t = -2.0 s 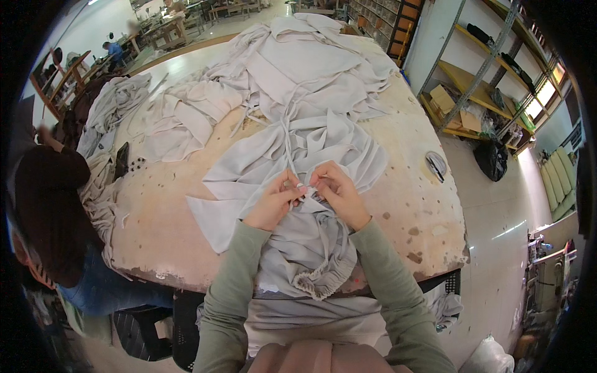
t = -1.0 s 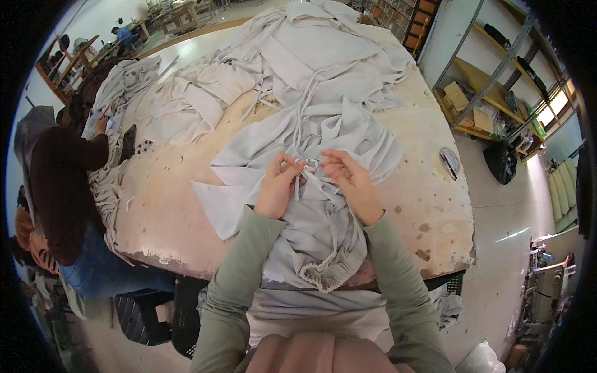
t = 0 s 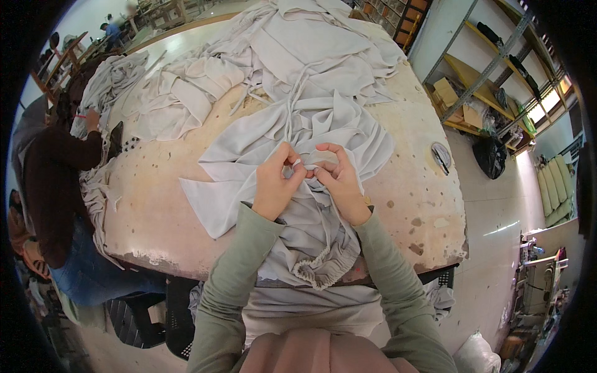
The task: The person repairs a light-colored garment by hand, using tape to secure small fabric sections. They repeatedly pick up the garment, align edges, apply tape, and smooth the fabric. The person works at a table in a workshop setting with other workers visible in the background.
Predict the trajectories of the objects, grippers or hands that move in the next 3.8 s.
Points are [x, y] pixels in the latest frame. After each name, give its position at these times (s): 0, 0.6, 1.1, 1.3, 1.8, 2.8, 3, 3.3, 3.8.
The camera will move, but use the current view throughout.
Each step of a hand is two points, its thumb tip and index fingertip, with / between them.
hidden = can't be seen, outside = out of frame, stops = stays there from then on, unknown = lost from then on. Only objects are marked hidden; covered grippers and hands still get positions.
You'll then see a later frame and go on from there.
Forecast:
light gray drawstring garment: [297, 173] [300, 169] [301, 173] [302, 177] [303, 210] [318, 205] [323, 203] stops
left hand: [302, 165]/[292, 161] [295, 162]/[296, 165] [318, 216]/[306, 202] [335, 238]/[328, 222] [239, 305]/[267, 294] [243, 305]/[254, 298] [282, 294]/[285, 284] [355, 256]/[352, 247] [318, 304]/[314, 307]
right hand: [316, 171]/[316, 149] [320, 175]/[312, 161] [350, 206]/[354, 199] [333, 246]/[335, 227] [419, 284]/[395, 289] [383, 314]/[368, 306] [388, 236]/[385, 225] [382, 218]/[379, 210] [383, 145]/[383, 139]

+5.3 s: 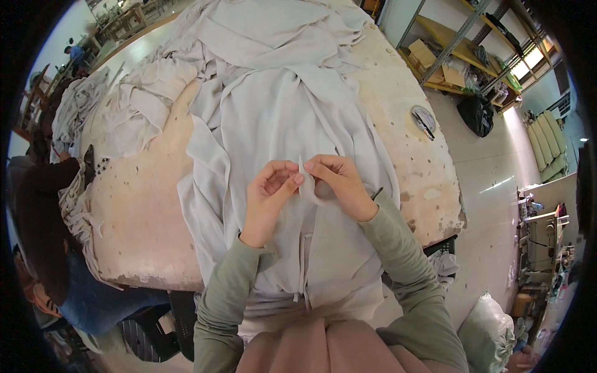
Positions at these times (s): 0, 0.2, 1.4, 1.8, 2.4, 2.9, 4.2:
masking tape roll: [422, 121] [422, 121] [422, 121] [420, 117] [311, 168] [303, 170] [296, 154]
black thread snips: [424, 126] [424, 126] [426, 120] [395, 137] stops
left hand: [299, 176]/[298, 168] [298, 175]/[295, 166] [261, 153]/[259, 147] [256, 152]/[262, 149] [288, 173]/[303, 163] [310, 185]/[312, 172] [299, 179]/[297, 166]
right hand: [309, 166]/[304, 177] [306, 168]/[302, 176] [429, 127]/[430, 117] [414, 128]/[420, 117] [334, 147]/[317, 139] [321, 163]/[309, 148] [320, 169]/[321, 161]

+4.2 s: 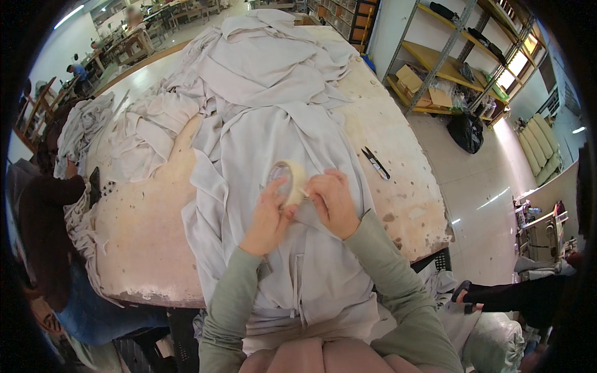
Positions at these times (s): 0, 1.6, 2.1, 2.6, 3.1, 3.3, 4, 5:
masking tape roll: [286, 184] [273, 182] [263, 193] [265, 197] [270, 189] [283, 191] [262, 188] [305, 211]
narrow torn tape strip: hidden [295, 198] [288, 189] [302, 189] [308, 187] [344, 157] [397, 217] [408, 279]
left hand: [290, 206]/[289, 195] [280, 207]/[286, 195] [278, 197]/[278, 196] [286, 201]/[285, 202] [293, 212]/[301, 207] [298, 215]/[311, 207] [267, 193]/[255, 162] [311, 230]/[324, 209]
right hand: [308, 197]/[308, 190] [304, 202]/[300, 194] [301, 199]/[303, 176] [297, 193]/[303, 165] [319, 175]/[315, 173] [349, 152]/[346, 147] [387, 222]/[396, 199] [411, 278]/[426, 271]

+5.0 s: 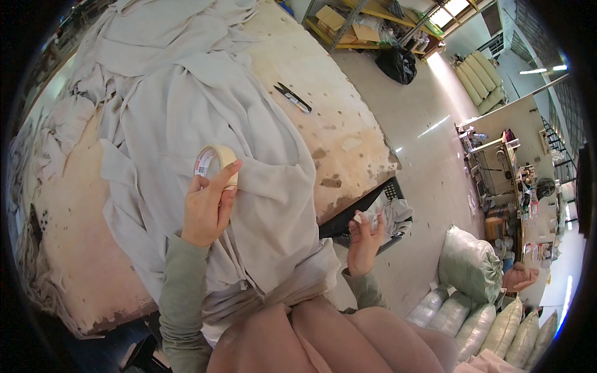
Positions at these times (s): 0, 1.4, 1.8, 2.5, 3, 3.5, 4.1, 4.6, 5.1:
masking tape roll: [215, 169] [225, 174] [227, 175] [221, 176] [222, 173] [226, 171] [235, 180] [207, 195] [277, 274]
narrow torn tape strip: [359, 217] [357, 212] [368, 223] [351, 264] hidden hidden hidden hidden hidden
short masking tape piece: hidden hidden hidden hidden hidden hidden hidden [229, 223] [336, 153]
left hand: [230, 188]/[237, 161] [236, 197]/[244, 173] [239, 198]/[243, 173] [210, 192]/[197, 151] [215, 187]/[199, 150] [223, 187]/[206, 153] [242, 213]/[236, 179] [223, 232]/[218, 208] [292, 289]/[302, 290]
right hand: [363, 216]/[378, 205] [366, 208]/[367, 205] [375, 216]/[373, 213] [359, 266]/[354, 260] [357, 256]/[356, 252] [365, 251]/[360, 240] [251, 206]/[245, 180] [251, 235]/[242, 228] [315, 157]/[320, 145]

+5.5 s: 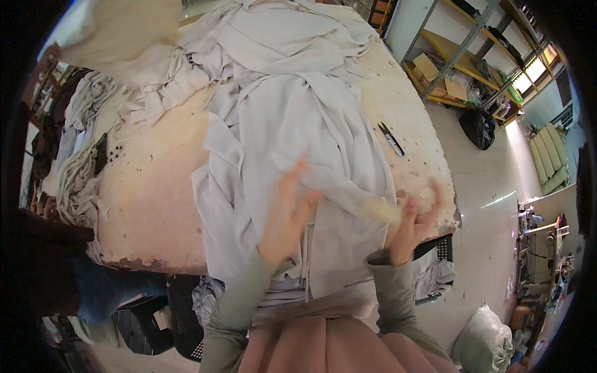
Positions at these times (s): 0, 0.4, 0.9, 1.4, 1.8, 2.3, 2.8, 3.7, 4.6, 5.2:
masking tape roll: [384, 211] [427, 183] stops
short masking tape piece: [422, 199] [410, 203] [323, 206] [330, 214] [328, 215] [324, 225] [345, 211] hidden hidden hidden
left hand: [313, 201]/[305, 171] [297, 172]/[298, 169] [317, 216]/[317, 209] [326, 219]/[328, 210] [325, 224]/[323, 214] [325, 232]/[318, 216] [203, 173]/[198, 168] [282, 232]/[270, 224] [311, 233]/[307, 222] [301, 229]/[299, 219]
right hand: [405, 199]/[426, 181] [399, 198]/[409, 180] [324, 206]/[330, 199] [340, 211]/[341, 200] [335, 211]/[334, 202] [334, 226]/[329, 218] [348, 209]/[340, 203] [316, 238]/[313, 218] [318, 235]/[312, 227] [330, 239]/[327, 221]

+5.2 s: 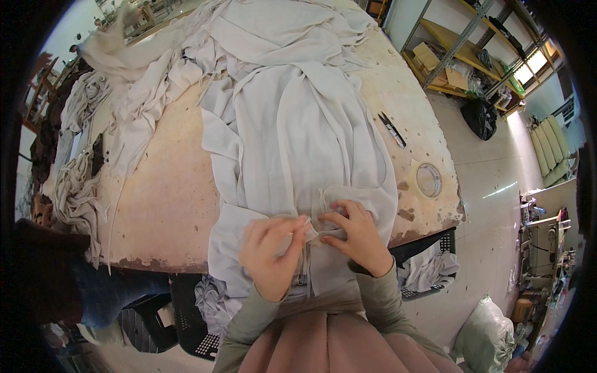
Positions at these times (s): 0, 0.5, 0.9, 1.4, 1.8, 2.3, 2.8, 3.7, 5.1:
light gray drawstring garment: [300, 182] [304, 179] [305, 180] [302, 164] [300, 157] [299, 167] [291, 164] [296, 167] [273, 150]
black thread snips: [392, 130] [392, 130] [392, 130] [432, 168] [430, 168] [430, 176] stops
left hand: [300, 226]/[297, 217] [253, 155]/[247, 139] [243, 204]/[238, 188] [333, 192]/[345, 167] [321, 127]/[325, 109] [268, 259]/[272, 237] [226, 223]/[236, 215] [223, 263]/[224, 248] [240, 245]/[239, 220]
right hand: [330, 234]/[327, 215] [334, 240]/[326, 225] [388, 127]/[401, 103] [431, 180]/[433, 172] [428, 176]/[434, 169] [390, 211]/[385, 192] [381, 189]/[375, 180] [373, 246]/[379, 224] [270, 228]/[245, 221]

